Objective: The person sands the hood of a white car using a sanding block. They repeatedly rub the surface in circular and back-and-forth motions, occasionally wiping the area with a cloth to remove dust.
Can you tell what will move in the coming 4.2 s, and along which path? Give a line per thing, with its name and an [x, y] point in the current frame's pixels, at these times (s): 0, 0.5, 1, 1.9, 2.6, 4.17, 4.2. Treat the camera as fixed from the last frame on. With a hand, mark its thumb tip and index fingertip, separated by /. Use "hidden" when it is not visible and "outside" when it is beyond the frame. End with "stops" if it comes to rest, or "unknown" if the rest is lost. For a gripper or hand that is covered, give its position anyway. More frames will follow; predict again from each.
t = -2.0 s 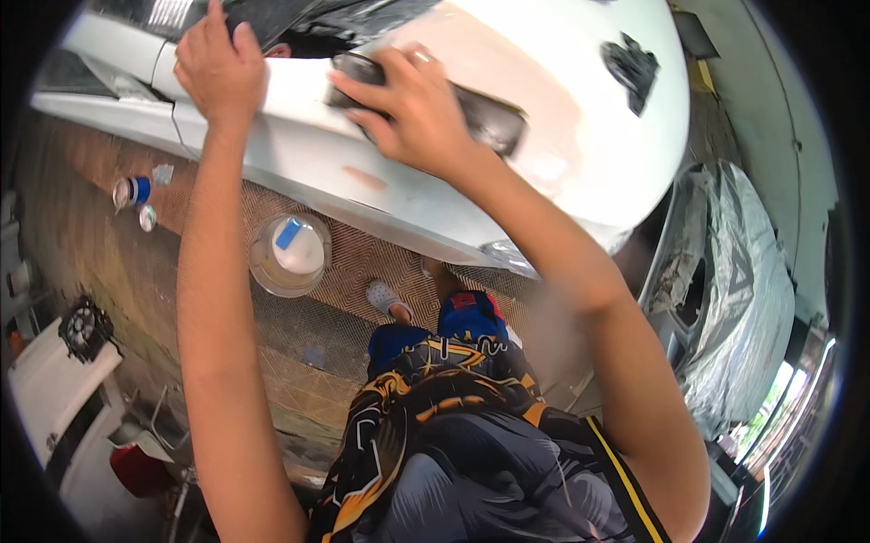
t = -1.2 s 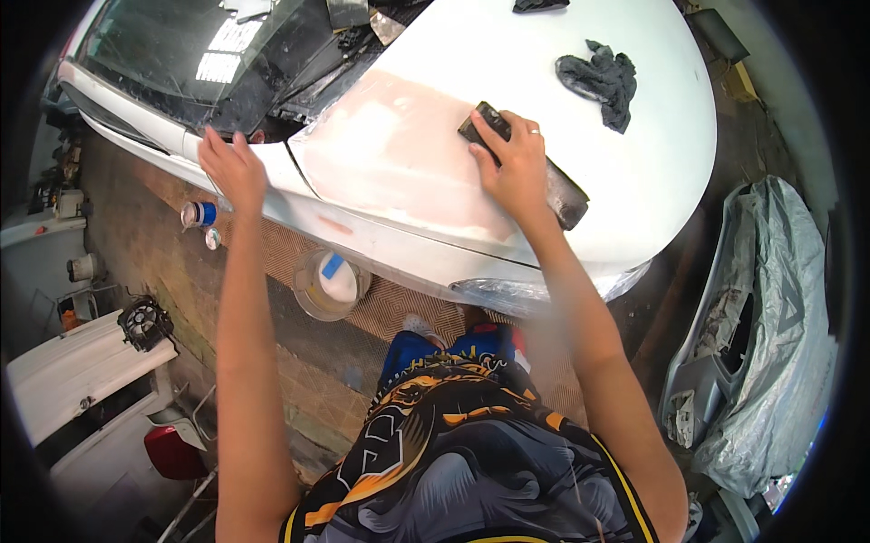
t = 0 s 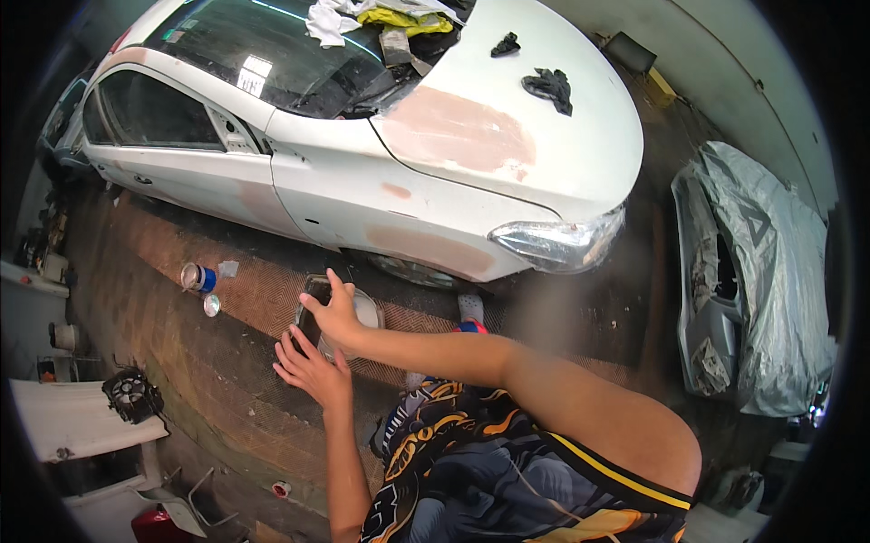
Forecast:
long black sanding block: [311, 316] [312, 315] [346, 345] [331, 341] [446, 117] [442, 117] [449, 118]
left hand: [332, 348]/[292, 326] [323, 324]/[305, 292] [342, 335]/[338, 335] [327, 332]/[336, 341] [449, 135]/[471, 125] [456, 138]/[479, 134] [453, 136]/[477, 134]
right hand: [302, 296]/[331, 269] [326, 277]/[342, 281] [374, 325]/[373, 326] [350, 313]/[350, 311] [529, 157]/[540, 151] [542, 159]/[557, 158] [540, 158]/[556, 156]

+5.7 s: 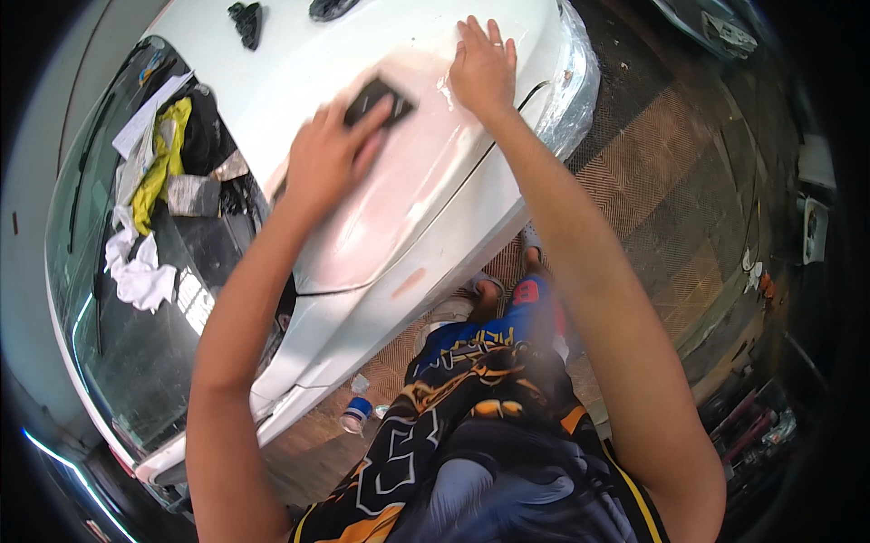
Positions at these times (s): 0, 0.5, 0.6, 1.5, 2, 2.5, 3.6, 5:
long black sanding block: [340, 140] [337, 97] [333, 159] [323, 182] [377, 112] [395, 70] [382, 84] [370, 124]
left hand: [380, 138]/[393, 104] [378, 87]/[389, 59] [368, 150]/[382, 116] [356, 183]/[371, 150] [414, 112]/[431, 79] [433, 70]/[447, 42] [414, 74]/[433, 49] [403, 129]/[421, 103]
right hand: [460, 45]/[461, 22] [465, 44]/[465, 22] [473, 47]/[473, 25] [472, 47]/[473, 24] [474, 55]/[472, 25] [476, 60]/[475, 31] [466, 47]/[466, 25] [495, 56]/[500, 33]

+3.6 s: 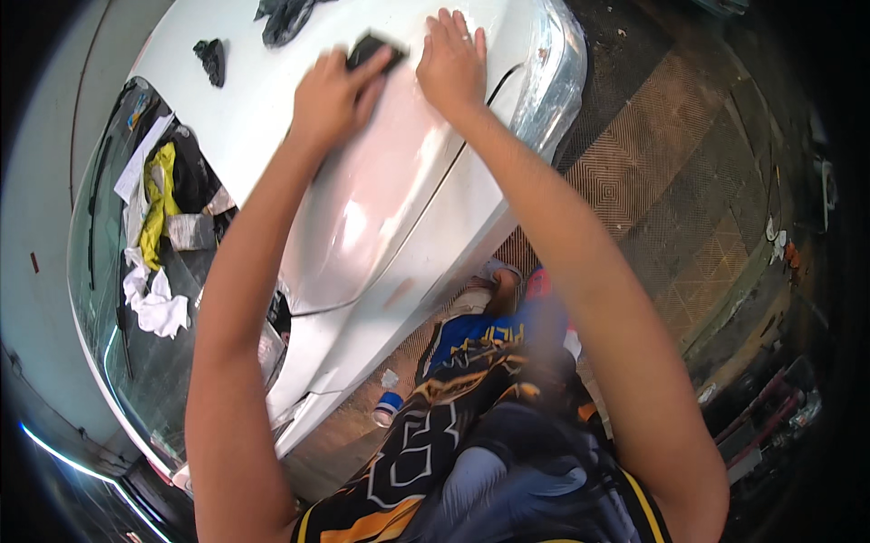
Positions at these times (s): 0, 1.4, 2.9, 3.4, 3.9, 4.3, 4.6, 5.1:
long black sanding block: [345, 98] [338, 141] [316, 90] [323, 158] [305, 211] [304, 219] [315, 178] [290, 220]
left hand: [376, 82]/[390, 52] [373, 140]/[386, 111] [353, 87]/[357, 62] [361, 143]/[365, 117] [343, 198]/[348, 169] [345, 193]/[352, 165] [350, 170]/[356, 142] [324, 204]/[331, 178]
right hand: [430, 41]/[427, 18] [464, 45]/[466, 19] [423, 38]/[450, 11] [441, 29]/[465, 5] [439, 33]/[457, 10] [446, 31]/[462, 10] stops

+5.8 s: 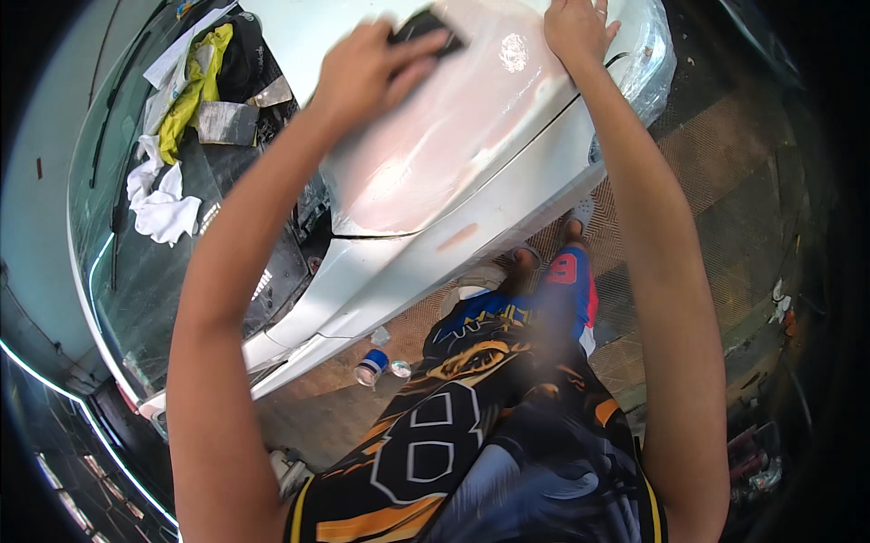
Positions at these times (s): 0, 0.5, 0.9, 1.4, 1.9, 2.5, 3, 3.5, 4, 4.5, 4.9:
long black sanding block: [381, 71] [369, 129] [369, 124] [337, 89] [380, 452] [601, 446] [596, 429] [617, 435] [485, 199] [484, 21] [427, 56]
left hand: [423, 69]/[435, 45] [414, 134]/[430, 98] [412, 120]/[433, 91] [361, 38]/[349, 2] [345, 458]/[323, 463] [580, 440]/[567, 446] [575, 427]/[561, 433] [593, 447]/[581, 463] [442, 215]/[393, 269] [458, 19]/[412, 67] [444, 63]/[429, 70]
right hand: outside outside outside outside [435, 53]/[402, 19] [377, 217]/[334, 194] [481, 106]/[439, 74] [487, 126]/[441, 103] [521, 75]/[481, 72] [500, 9]/[487, 23] [446, 76]/[394, 52]

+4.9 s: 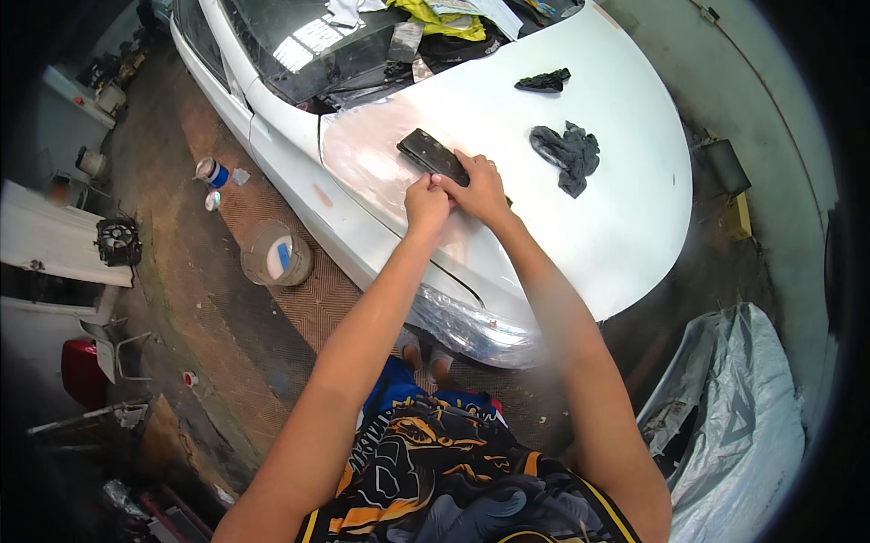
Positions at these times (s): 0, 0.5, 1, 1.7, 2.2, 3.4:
long black sanding block: [453, 172] [457, 180] [431, 129] [463, 164] [443, 112] [463, 189]
left hand: [445, 181]/[444, 175] [326, 101]/[322, 88] [325, 99]/[322, 87] [320, 106]/[322, 105] [327, 98]/[327, 99] [330, 100]/[332, 103]
right hand: [436, 182]/[458, 154] [439, 195]/[445, 160] [411, 138]/[406, 114] [447, 182]/[439, 158] [418, 118]/[414, 98] [447, 201]/[439, 178]

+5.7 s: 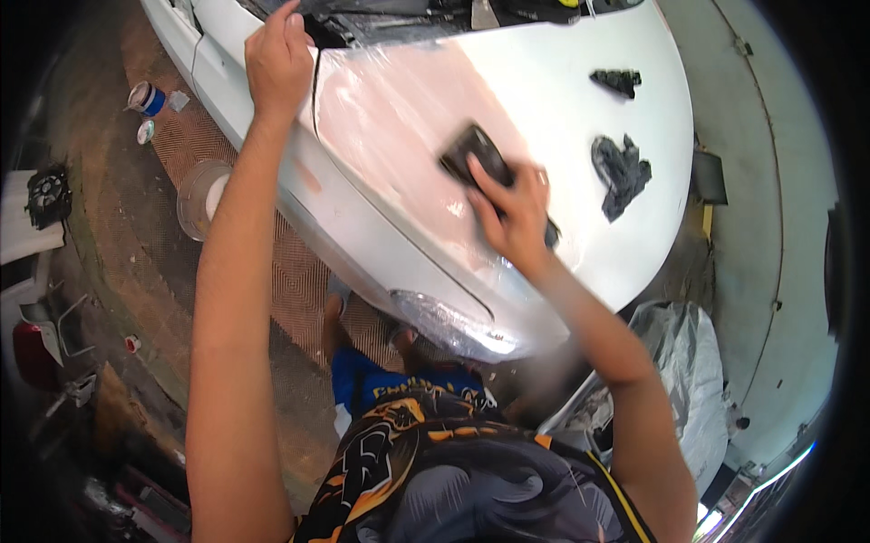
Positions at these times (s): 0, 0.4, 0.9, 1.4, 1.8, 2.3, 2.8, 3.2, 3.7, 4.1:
long black sanding block: [499, 186] [522, 239] [525, 233] [466, 134] [457, 116] [434, 89] [428, 89] [482, 150] [474, 132] [510, 198]
right hand: [462, 179]/[456, 145] [500, 249]/[496, 221] [498, 236]/[492, 211] [424, 138]/[419, 109] [408, 107]/[403, 79] [382, 73]/[376, 45] [378, 77]/[369, 49] [441, 153]/[435, 121] [432, 128]/[423, 99] [474, 208]/[465, 178]

